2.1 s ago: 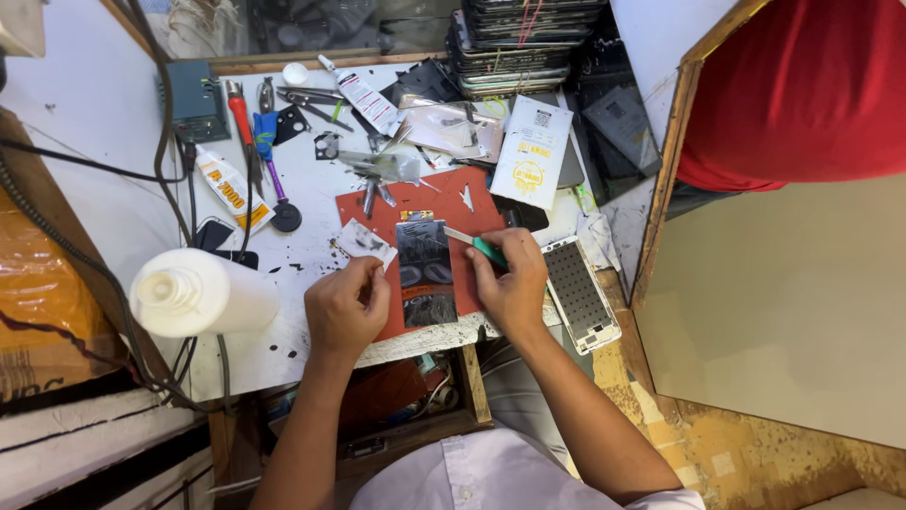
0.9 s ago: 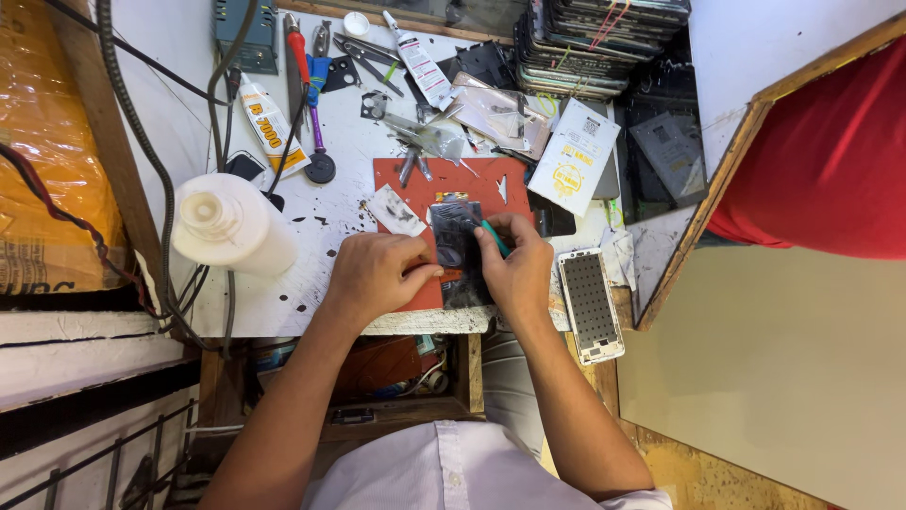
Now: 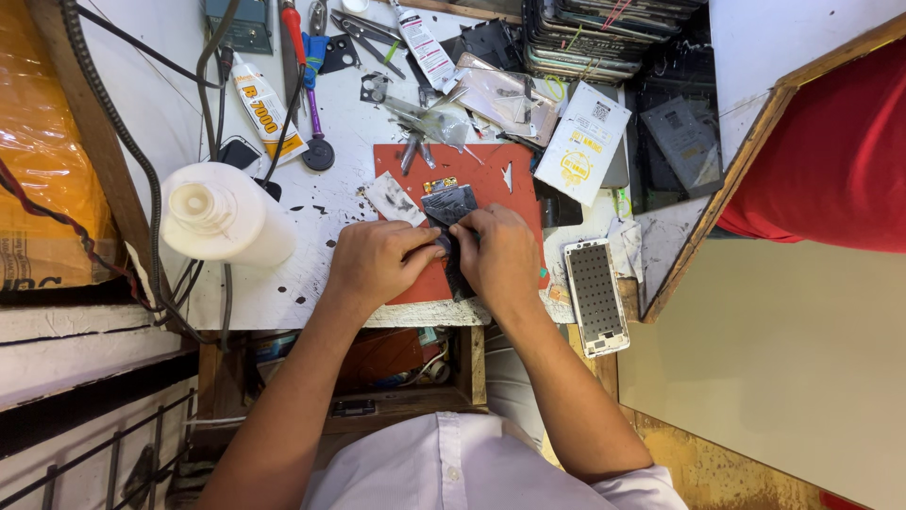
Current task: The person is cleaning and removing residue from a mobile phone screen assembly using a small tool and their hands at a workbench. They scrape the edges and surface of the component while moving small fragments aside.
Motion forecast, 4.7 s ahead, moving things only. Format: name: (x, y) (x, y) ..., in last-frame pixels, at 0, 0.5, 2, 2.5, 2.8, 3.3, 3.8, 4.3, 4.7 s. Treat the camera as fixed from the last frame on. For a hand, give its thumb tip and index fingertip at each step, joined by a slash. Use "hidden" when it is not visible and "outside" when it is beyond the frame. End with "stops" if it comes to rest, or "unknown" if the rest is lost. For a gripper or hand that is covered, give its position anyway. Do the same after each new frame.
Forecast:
green-handled craft knife: (490, 248) (492, 246) (497, 263) (505, 266) (546, 235) (532, 236) (526, 235) (524, 236) (533, 233)
left hand: (439, 251)/(435, 236) (439, 252)/(435, 237) (440, 253)/(434, 236) (413, 212)/(413, 210) (392, 203)/(396, 210) (385, 201)/(390, 195) (385, 201)/(393, 189) (384, 201)/(395, 193) (372, 202)/(372, 166)
right hand: (455, 228)/(465, 229) (459, 221)/(472, 226) (467, 240)/(478, 245) (475, 253)/(486, 255) (535, 216)/(538, 217) (525, 224)/(528, 221) (516, 225)/(521, 222) (513, 227)/(518, 221) (524, 220)/(527, 216)

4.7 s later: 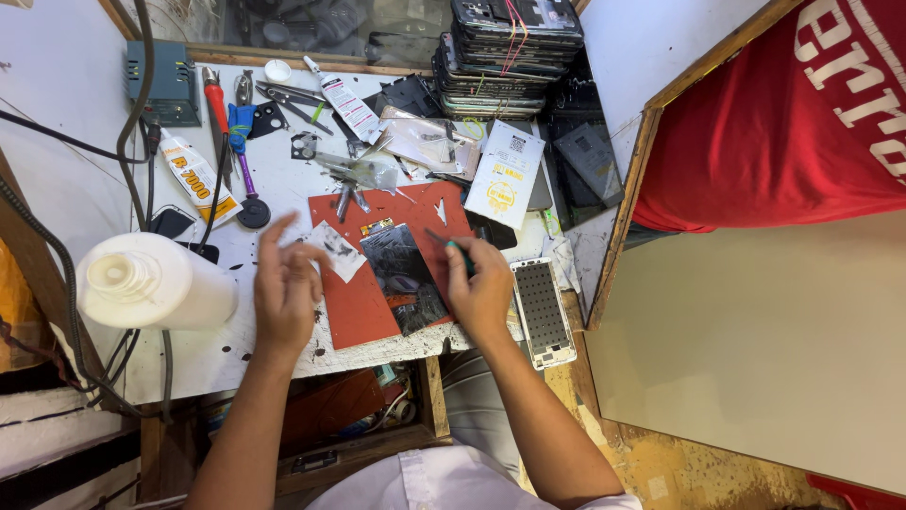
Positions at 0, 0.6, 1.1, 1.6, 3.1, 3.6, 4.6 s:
left hand: (300, 249)/(299, 217) (319, 249)/(329, 266) (329, 254)/(328, 272) (333, 255)/(321, 275) (330, 254)/(324, 265) (326, 252)/(322, 249) (320, 247)/(284, 211)

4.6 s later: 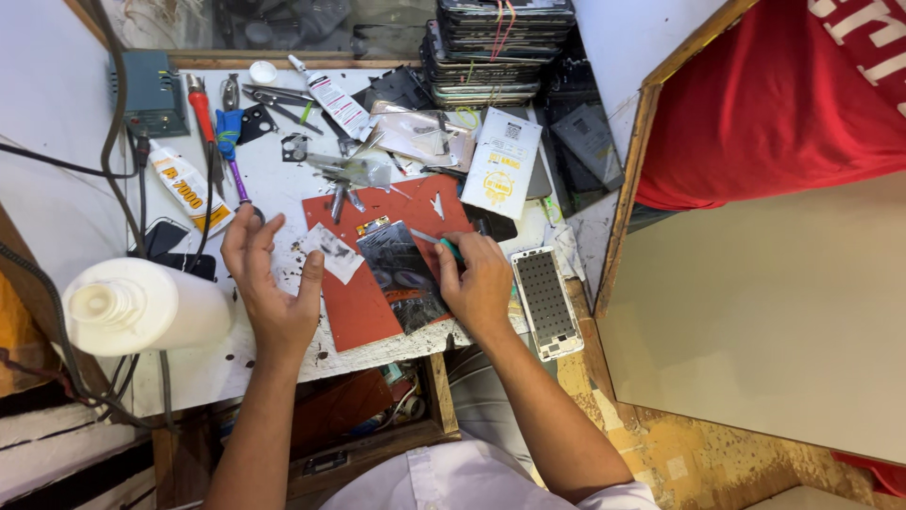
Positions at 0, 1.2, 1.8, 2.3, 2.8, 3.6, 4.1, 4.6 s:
black phone screen panel: (403, 275) (403, 275) (403, 275) (406, 269) (404, 261) (416, 258) stops
green-handled craft knife: (452, 251) (453, 250) (453, 252) (445, 257) (433, 250) (452, 259) (460, 261) (457, 265)
left hand: (319, 253)/(280, 219) (323, 248)/(303, 230) (322, 248)/(299, 227) (329, 246)/(325, 244) (306, 238)/(317, 240) (378, 331)/(313, 264) (381, 301)/(354, 268) (299, 302)/(297, 269)
right hand: (440, 246)/(446, 240) (441, 244)/(448, 241) (436, 247)/(444, 240) (392, 284)/(423, 236) (402, 292)/(415, 228) (425, 282)/(440, 226) (424, 300)/(443, 234) (422, 301)/(440, 242)

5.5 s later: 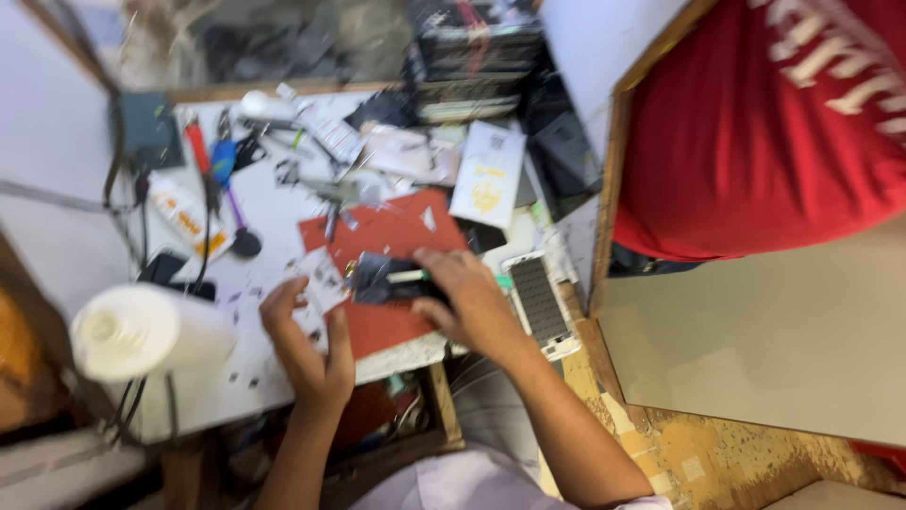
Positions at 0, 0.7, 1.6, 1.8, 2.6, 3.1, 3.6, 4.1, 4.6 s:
green-handled craft knife: (443, 276) (425, 299) stops
left hand: (338, 310)/(301, 284) (334, 287)/(317, 262) (386, 315)/(353, 273) (387, 314)/(354, 277) (386, 312)/(353, 276) (386, 312)/(354, 278) (384, 312)/(357, 282) stops
right hand: (420, 310)/(422, 256) (400, 303)/(407, 298) (400, 305)/(406, 300) (400, 306)/(404, 299) (402, 306)/(406, 298) (401, 306)/(407, 300) stops

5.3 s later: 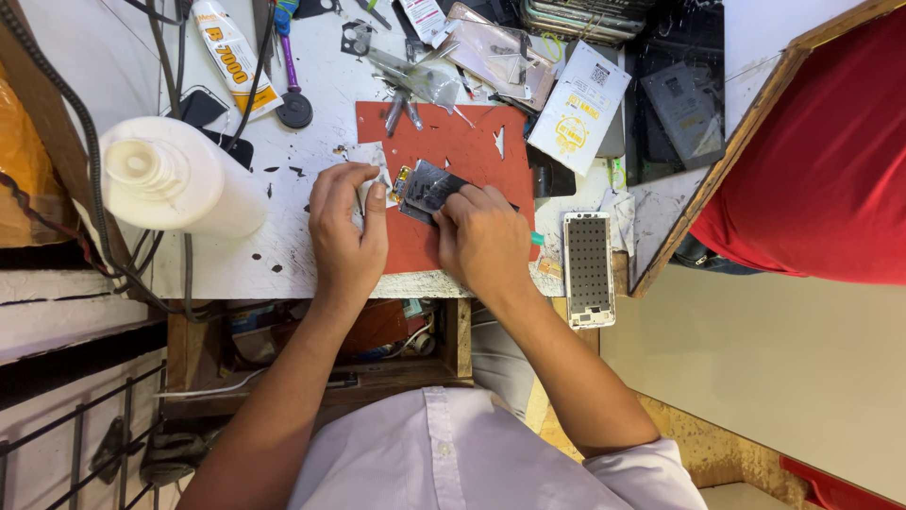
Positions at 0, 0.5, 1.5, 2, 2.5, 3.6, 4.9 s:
green-handled craft knife: (474, 224) (482, 227) (487, 223) (486, 221) (486, 223) (489, 221) (485, 205)
left hand: (379, 187)/(374, 172) (380, 186)/(375, 172) outside/(335, 449) (439, 230)/(381, 134) (433, 230)/(385, 135) (434, 232)/(397, 148) (428, 223)/(417, 194)
right hand: (440, 217)/(452, 223) (450, 220)/(462, 226) (458, 217)/(468, 220) (451, 209)/(466, 215) (450, 216)/(465, 221) (453, 207)/(469, 212) (446, 195)/(460, 199)

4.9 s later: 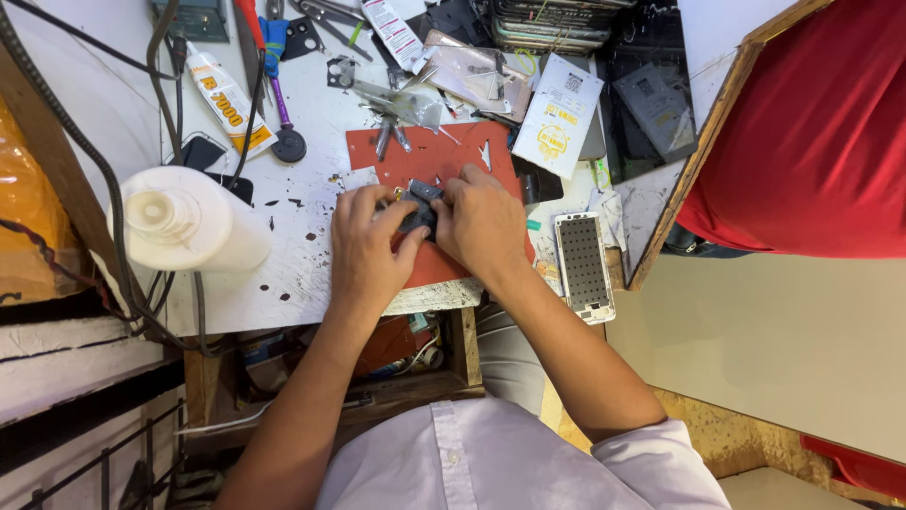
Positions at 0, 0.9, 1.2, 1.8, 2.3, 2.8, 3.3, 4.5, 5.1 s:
green-handled craft knife: (476, 210) (484, 209) (497, 222) (479, 230) (481, 233) (482, 234) stops
left hand: (423, 233)/(410, 206) (422, 225)/(411, 207) (424, 245)/(405, 163) (397, 210)/(389, 194) (415, 226)/(409, 223) (417, 222)/(406, 224) (417, 228)/(409, 229) (417, 220)/(412, 220) (419, 219)/(414, 216)
right hand: (437, 205)/(451, 206) (448, 195)/(462, 197) (467, 212)/(483, 211) (455, 227)/(461, 222) (460, 233)/(455, 231) (464, 237)/(455, 234) (467, 238)/(455, 237) (465, 232)/(458, 227) (465, 236)/(461, 234)

